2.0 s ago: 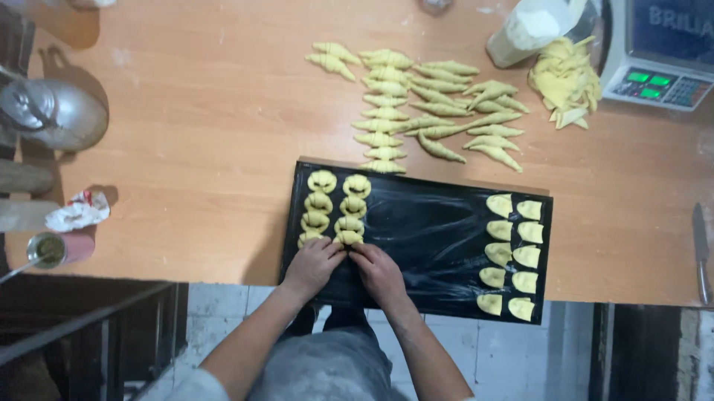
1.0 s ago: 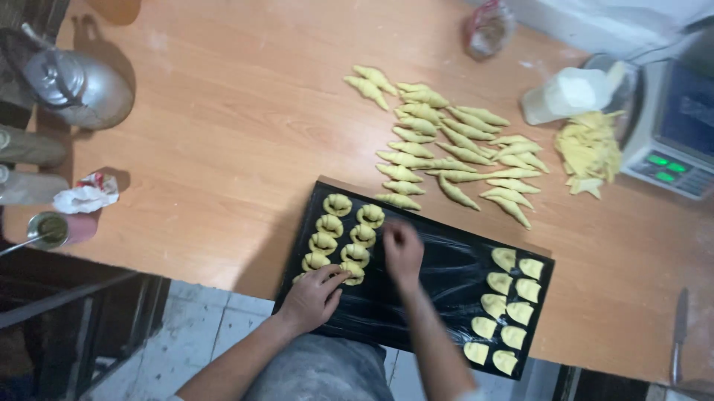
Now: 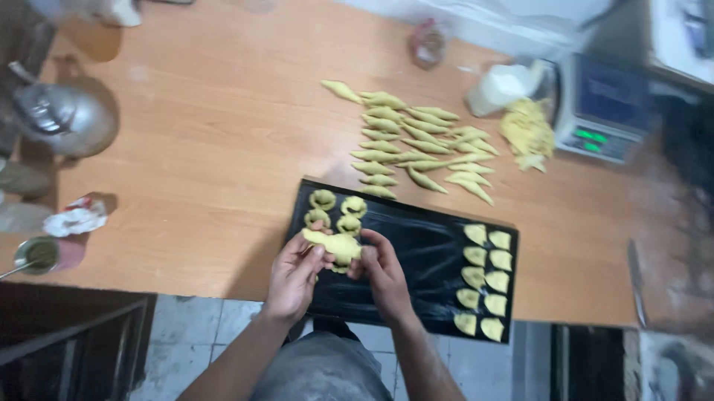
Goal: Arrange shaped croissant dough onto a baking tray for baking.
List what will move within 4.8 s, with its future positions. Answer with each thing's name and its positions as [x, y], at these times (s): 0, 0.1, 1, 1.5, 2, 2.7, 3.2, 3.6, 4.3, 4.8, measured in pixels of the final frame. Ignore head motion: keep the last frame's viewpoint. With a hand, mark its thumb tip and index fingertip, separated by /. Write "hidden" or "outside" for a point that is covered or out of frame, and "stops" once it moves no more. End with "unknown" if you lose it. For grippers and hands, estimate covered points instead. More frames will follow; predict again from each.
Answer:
plump rolled croissant dough: [335, 245] [353, 252] [344, 278] [344, 282] [348, 287] stops
plump rolled croissant dough: [341, 90] [341, 90] [341, 90] [341, 90] [341, 90] [318, 107] [354, 244] [379, 308] [342, 295] [346, 302]
left hand: [318, 248]/[322, 225] [324, 256]/[334, 236] [331, 302]/[336, 294] [335, 300]/[337, 297] [334, 313]/[338, 303] [283, 260]/[284, 248] [322, 243]/[333, 230] [336, 283]/[349, 280] [331, 308]/[333, 306] [334, 312]/[334, 311]
right hand: [364, 249]/[355, 238] [388, 275]/[386, 254] [350, 313]/[345, 303] [341, 304]/[344, 297] [347, 307]/[351, 298] [328, 115]/[333, 102] [376, 262]/[376, 244] [426, 312]/[416, 306] [347, 311]/[344, 306] [341, 323]/[341, 312]

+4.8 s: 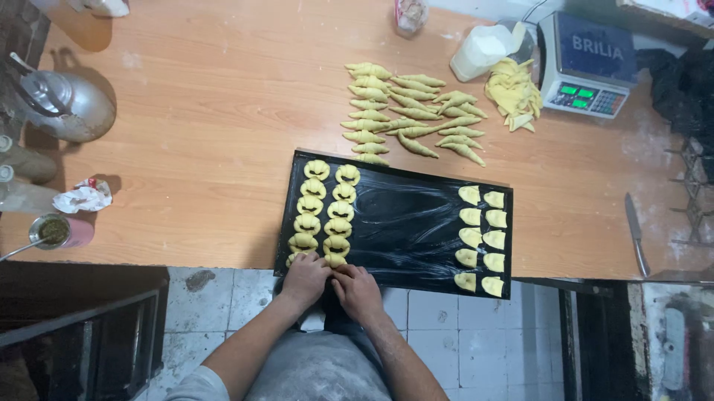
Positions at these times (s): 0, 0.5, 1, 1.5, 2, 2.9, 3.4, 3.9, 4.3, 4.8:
black baking tray: [396, 224] [396, 224] [388, 228] [378, 237] stops
slender rolled croissant dough: [416, 146] [416, 146] [416, 146] [406, 148] [418, 153] [411, 207] [387, 194] [385, 186] [385, 190] [379, 189]
left hand: [327, 276]/[327, 275] [313, 300]/[325, 283] [296, 301]/[306, 289] [297, 298]/[303, 292] [375, 240]/[376, 233] [403, 214]/[403, 205] [358, 199]/[358, 199] [349, 200]/[352, 192] [348, 207]/[349, 203] [342, 205]/[344, 195]
right hand: [334, 283]/[333, 274] [364, 240]/[365, 234] [357, 161]/[372, 161] [411, 156]/[420, 149] [425, 150]/[417, 150] [429, 211]/[417, 205] [418, 198]/[414, 193] [418, 191]/[412, 184] [418, 193]/[412, 186] [415, 195]/[408, 188]

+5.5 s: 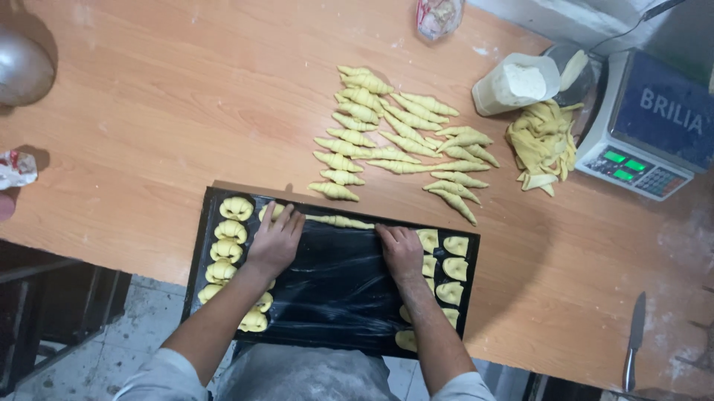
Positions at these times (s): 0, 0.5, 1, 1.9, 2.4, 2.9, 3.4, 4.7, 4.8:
slender rolled croissant dough: [397, 167] [387, 157] [331, 266] [330, 234] [330, 228] stops
slender rolled croissant dough: [385, 155] [385, 155] [385, 155] [385, 155] [385, 155] [375, 138] [324, 267] [324, 247] [322, 243]
left hand: [295, 234]/[300, 216] [302, 257]/[310, 239] [315, 276]/[320, 265] [292, 237]/[297, 226] [287, 235]/[293, 225] [296, 235]/[299, 216] [310, 274]/[314, 262] [281, 255]/[287, 238] [283, 255]/[288, 236]
right hand: [383, 235]/[377, 226] [396, 170]/[404, 154] [340, 271]/[341, 254] [366, 241]/[367, 234] [378, 243]/[369, 233] [389, 149]/[396, 135] [346, 269]/[343, 253] [371, 235]/[376, 227] [394, 187]/[401, 176]

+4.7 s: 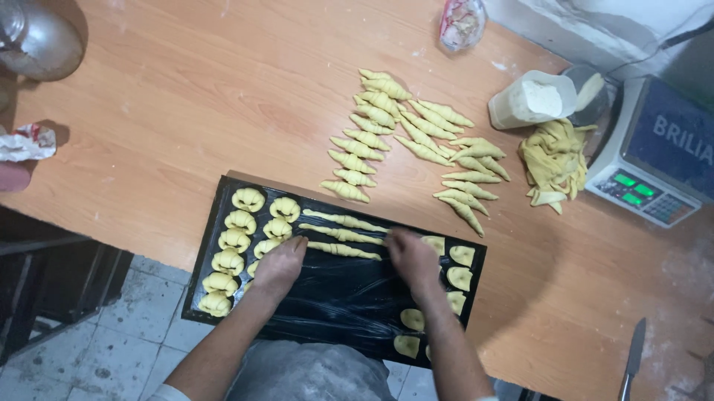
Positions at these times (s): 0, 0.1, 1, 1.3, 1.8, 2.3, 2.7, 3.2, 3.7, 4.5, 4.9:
slender rolled croissant dough: [424, 151] [424, 151] [332, 276] [331, 260] [333, 264] [336, 266] [339, 255] stops
slender rolled croissant dough: [419, 136] [419, 136] [419, 136] [419, 136] [419, 136] [419, 136] [426, 124] [348, 283] [336, 273] [336, 270] [340, 264]
left hand: [296, 255]/[303, 238] [298, 255]/[304, 236] [311, 272]/[319, 266] [304, 254]/[307, 251] [292, 263]/[300, 253] [298, 264]/[297, 261] [297, 255]/[300, 246] [338, 294]/[341, 271] [312, 273]/[310, 263] [295, 273]/[302, 265] [296, 274]/[294, 259]
right hand: [387, 241]/[392, 232] [413, 195]/[420, 184] [351, 289]/[350, 275] [364, 269]/[363, 261] [375, 276]/[372, 266] [383, 273]/[377, 268] [426, 141]/[440, 125] [356, 292]/[362, 278] [371, 282]/[372, 276] [378, 288]/[373, 282] [429, 167]/[437, 148]

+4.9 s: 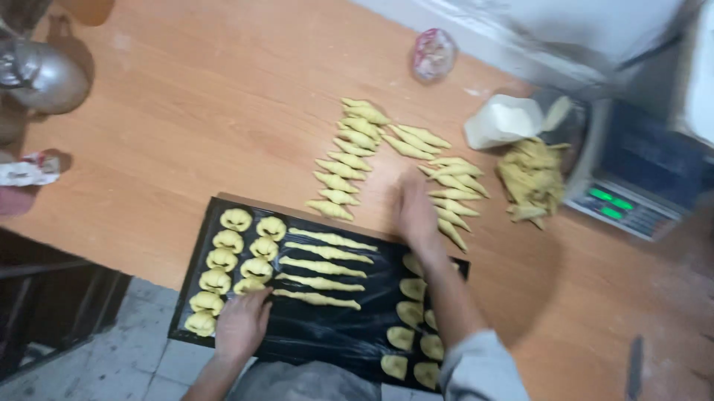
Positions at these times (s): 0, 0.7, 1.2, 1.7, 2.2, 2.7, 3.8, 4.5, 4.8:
slender rolled croissant dough: [406, 148] [324, 292] [307, 326] [311, 322] [312, 319] [308, 314] stops
slender rolled croissant dough: [414, 140] [414, 140] [414, 140] [414, 140] [414, 140] [414, 140] [297, 360] [306, 335] [305, 333]
left hand: [269, 306]/[267, 291] [307, 315]/[309, 279] [284, 320]/[289, 316] [269, 323]/[277, 315] [263, 321]/[270, 313] [271, 327]/[271, 303] [274, 367]/[276, 356] [259, 341]/[268, 329] [256, 343]/[263, 337]
right hand: [400, 202]/[406, 184] [327, 307]/[321, 284] [333, 341]/[336, 332] [341, 336]/[346, 332] [355, 340]/[349, 332] [411, 166]/[420, 147] [319, 379]/[319, 362] [340, 351]/[342, 344] [344, 349]/[342, 343]

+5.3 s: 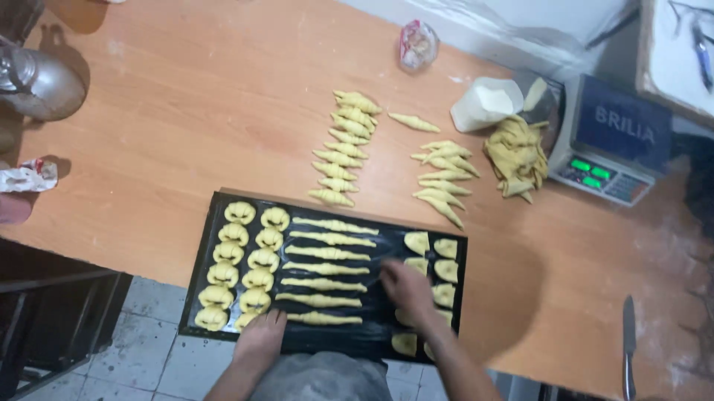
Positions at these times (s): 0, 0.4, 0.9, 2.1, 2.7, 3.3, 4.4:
black baking tray: [326, 278] [326, 278] [326, 278] [326, 278] [326, 278] [326, 278] [165, 396]
slender rolled croissant dough: [414, 121] [426, 112] [335, 288] [321, 332] [319, 335] [324, 324] [324, 324]
left hand: [277, 328]/[282, 312] [279, 310]/[272, 299] [323, 298]/[320, 271] [279, 338]/[279, 335] [271, 340]/[275, 335] [296, 356]/[295, 348] outside
right hand: [382, 276]/[383, 264] [432, 120]/[447, 100] [347, 294]/[341, 279] [357, 347]/[356, 341] [362, 347]/[354, 343] [365, 390]/[368, 368] [328, 376]/[329, 366]

